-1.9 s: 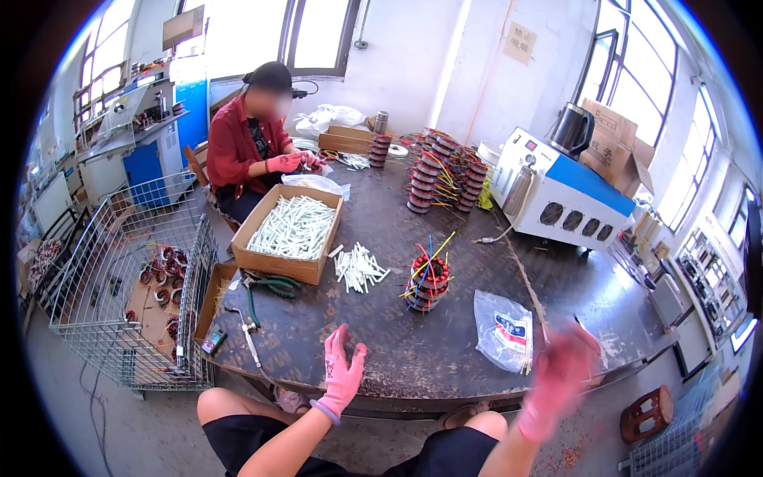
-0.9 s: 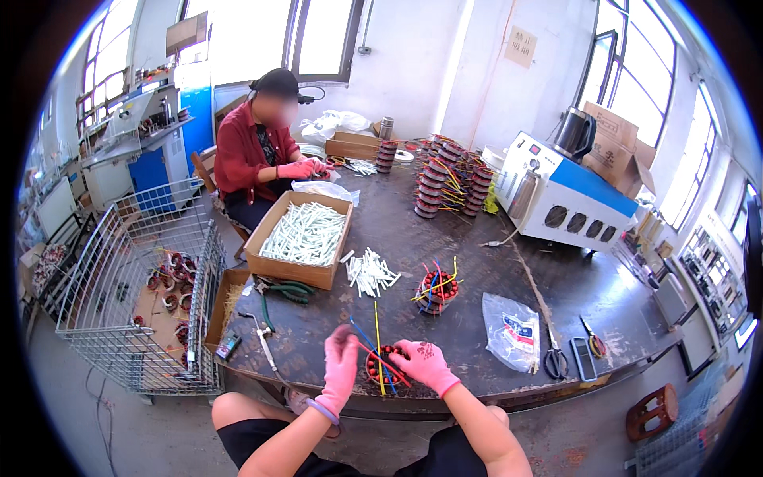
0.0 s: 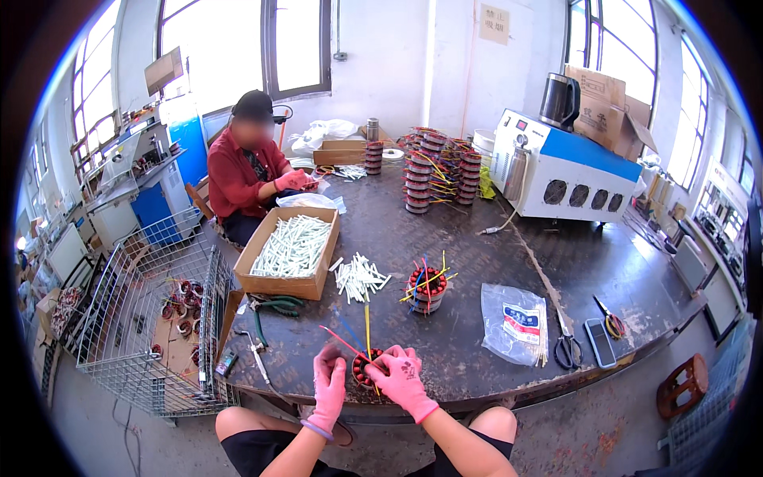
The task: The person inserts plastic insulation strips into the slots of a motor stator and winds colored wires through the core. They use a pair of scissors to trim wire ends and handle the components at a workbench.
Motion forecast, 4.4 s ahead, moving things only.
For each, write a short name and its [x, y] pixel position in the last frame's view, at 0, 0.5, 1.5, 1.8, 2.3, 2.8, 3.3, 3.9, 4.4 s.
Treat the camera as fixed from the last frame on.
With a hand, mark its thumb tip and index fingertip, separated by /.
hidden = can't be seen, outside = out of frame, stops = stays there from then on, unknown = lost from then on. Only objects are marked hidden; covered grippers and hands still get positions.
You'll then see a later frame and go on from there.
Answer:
left hand: [340, 361]/[334, 347] [390, 399]/[383, 392] [381, 389]/[375, 377] [376, 384]/[373, 373] [365, 392]/[365, 381] [382, 394]/[378, 388] [380, 385]/[379, 378] stops
right hand: [365, 370]/[375, 368] [380, 361]/[378, 365] [377, 373]/[376, 365] [374, 371]/[374, 365] [373, 385]/[376, 376] [379, 372]/[381, 370] [381, 372]/[379, 363] [382, 372]/[376, 361] [386, 364]/[380, 359]

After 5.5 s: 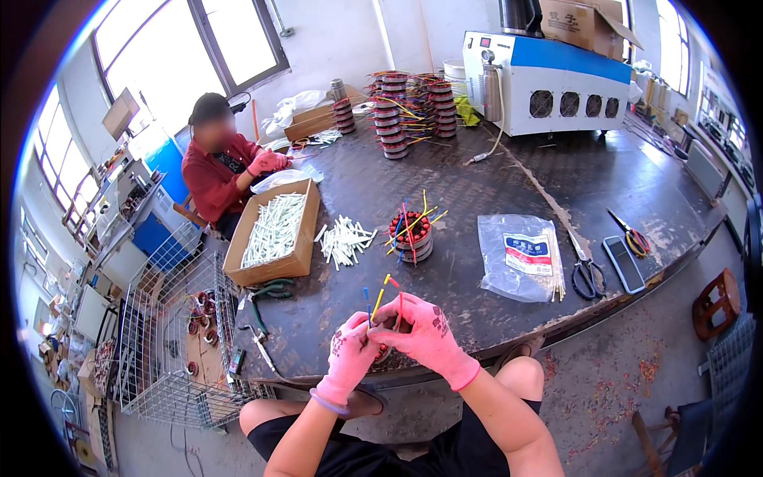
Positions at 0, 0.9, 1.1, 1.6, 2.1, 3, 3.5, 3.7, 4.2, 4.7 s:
red-wound stator with colored lead wires: [379, 348] [378, 350] [374, 348] [359, 339] [353, 340] [347, 340] [348, 342] [346, 342] [356, 340] [360, 342]
left hand: [377, 335]/[383, 326] [380, 338]/[383, 330] [371, 335]/[376, 324] [384, 348]/[393, 339] [392, 334]/[404, 329] [388, 330]/[404, 327] [386, 329]/[401, 327] [388, 332]/[401, 331] [407, 332]/[418, 327] [397, 357]/[394, 339]
right hand: [373, 334]/[380, 319] [377, 328]/[381, 317] [378, 328]/[378, 318] [381, 315]/[374, 299] [369, 290]/[370, 277] [376, 266]/[369, 254] [380, 268]/[377, 256] [366, 288]/[362, 268] [382, 275]/[381, 271] [339, 204]/[338, 206]

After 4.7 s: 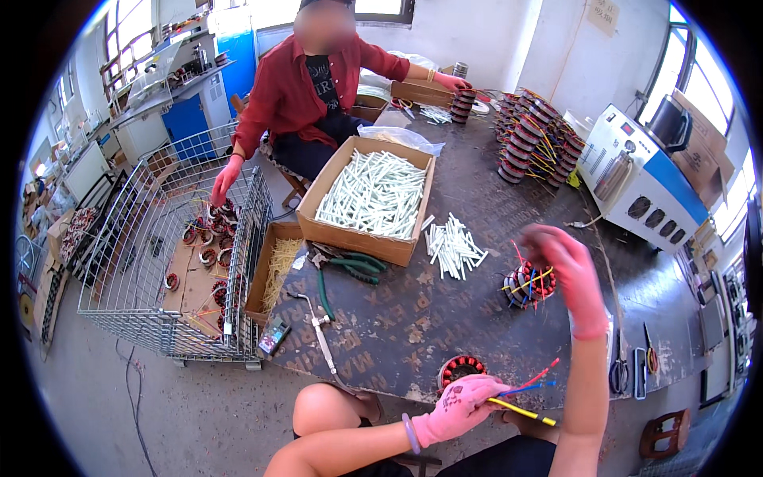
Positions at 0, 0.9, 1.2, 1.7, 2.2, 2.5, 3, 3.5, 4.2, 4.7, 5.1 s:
red-wound stator with colored lead wires: [461, 374] [439, 366] [440, 370] [443, 376] [469, 392] [488, 397] [491, 399] [492, 393] [479, 375] [476, 383] [479, 386]
white insulation sleeve: hidden hidden hidden hidden [513, 281] [543, 342] [519, 347] [517, 350] [518, 356] [594, 323] [599, 315]
white insulation sleeve: hidden hidden hidden hidden [518, 281] [545, 345] [523, 349] [518, 352] [518, 359] [600, 322] [607, 311]
white insulation sleeve: hidden hidden hidden hidden [521, 280] [548, 344] [514, 348] [519, 355] [519, 364] [599, 338] [601, 335]
left hand: [495, 402]/[508, 387] [451, 376]/[463, 369] [455, 381]/[464, 370] [465, 393]/[479, 376] [483, 367]/[494, 366] [505, 354]/[510, 352] [497, 360]/[498, 357] [499, 361]/[501, 355] [486, 342]/[486, 335] [490, 354]/[493, 353] [485, 369]/[490, 367]
right hand: [542, 240]/[527, 234] [389, 223]/[381, 217] [386, 234]/[380, 224] [395, 210]/[394, 206] [508, 288]/[503, 279] [537, 345]/[535, 341] [510, 360]/[513, 355] [510, 361]/[508, 356] [515, 367]/[517, 362] [590, 332]/[583, 325] [595, 325]/[588, 323]

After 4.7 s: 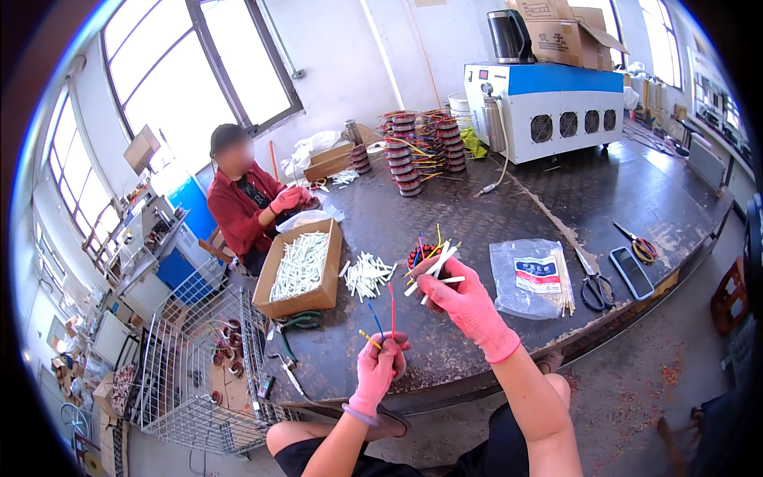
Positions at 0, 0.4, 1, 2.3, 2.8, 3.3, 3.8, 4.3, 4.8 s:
red-wound stator with colored lead wires: [395, 367] [397, 368] [397, 369] [384, 365] [384, 369] [382, 363] stops
white insulation sleeve: [429, 272] [419, 264] [415, 271] [390, 360] hidden hidden hidden hidden hidden
white insulation sleeve: [436, 267] [428, 255] [424, 264] [419, 343] [395, 354] [395, 353] [393, 352] [459, 271] [415, 312]
white insulation sleeve: [448, 280] [440, 277] [437, 286] [430, 347] [404, 362] [401, 357] [401, 360] [468, 279] [426, 318]
left hand: [391, 339]/[401, 338] [392, 353]/[402, 350] [395, 352]/[405, 348] [374, 335]/[380, 326] [375, 337]/[382, 326] [374, 334]/[379, 327] [375, 327]/[380, 323] [381, 347]/[373, 329] [369, 349]/[373, 343]
right hand: [425, 281]/[421, 279] [410, 274]/[417, 275] [412, 284]/[418, 285] [410, 356]/[404, 349] [392, 367]/[396, 359] [389, 361]/[395, 354] [392, 363]/[397, 356] [432, 284]/[420, 269] [398, 320]/[381, 308]

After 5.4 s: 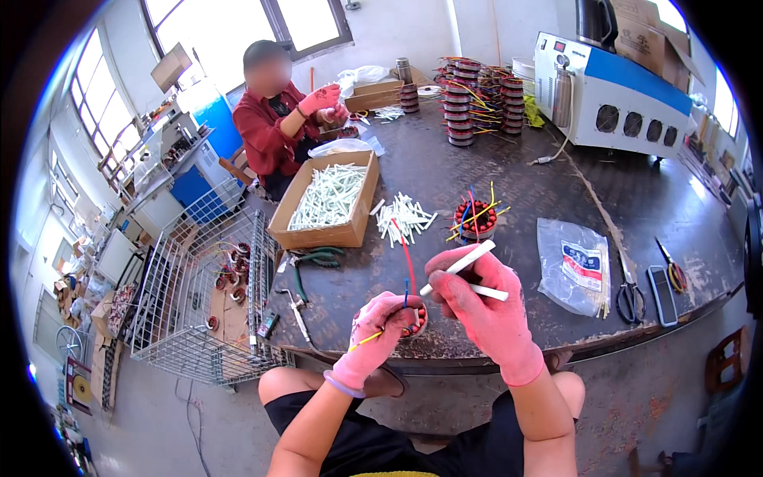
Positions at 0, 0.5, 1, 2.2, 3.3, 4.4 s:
white insulation sleeve: [458, 267] [464, 264] [451, 275] hidden [416, 313] [410, 316]
white insulation sleeve: [486, 291] [491, 293] [475, 300] [422, 327] [427, 326] [421, 336]
left hand: [407, 313]/[414, 302] [411, 316]/[419, 304] [411, 316]/[420, 302] [407, 295]/[421, 294] [411, 329]/[405, 317] [394, 323]/[401, 314]
right hand: [437, 278]/[434, 270] [443, 276]/[444, 267] [435, 291]/[436, 280] [409, 323]/[417, 317] [418, 329]/[420, 316] [415, 336]/[412, 316]

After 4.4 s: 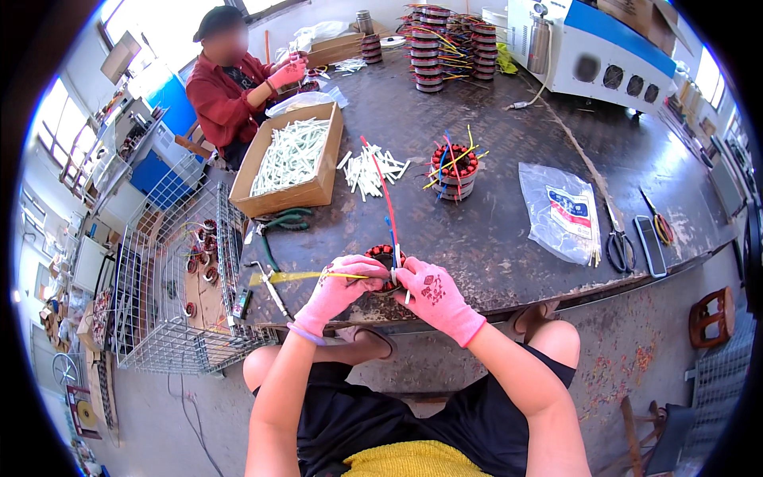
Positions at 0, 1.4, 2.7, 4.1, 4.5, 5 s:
red-wound stator with colored lead wires: [384, 268] [384, 269] [388, 268] [392, 274] [389, 278] [389, 284]
white insulation sleeve: [408, 296] [414, 296] [422, 295] hidden [433, 284] [418, 204]
left hand: [378, 285]/[383, 274] [382, 275]/[383, 269] [389, 272]/[388, 265] [390, 282]/[385, 276] [374, 252]/[380, 238] [383, 269]/[389, 252]

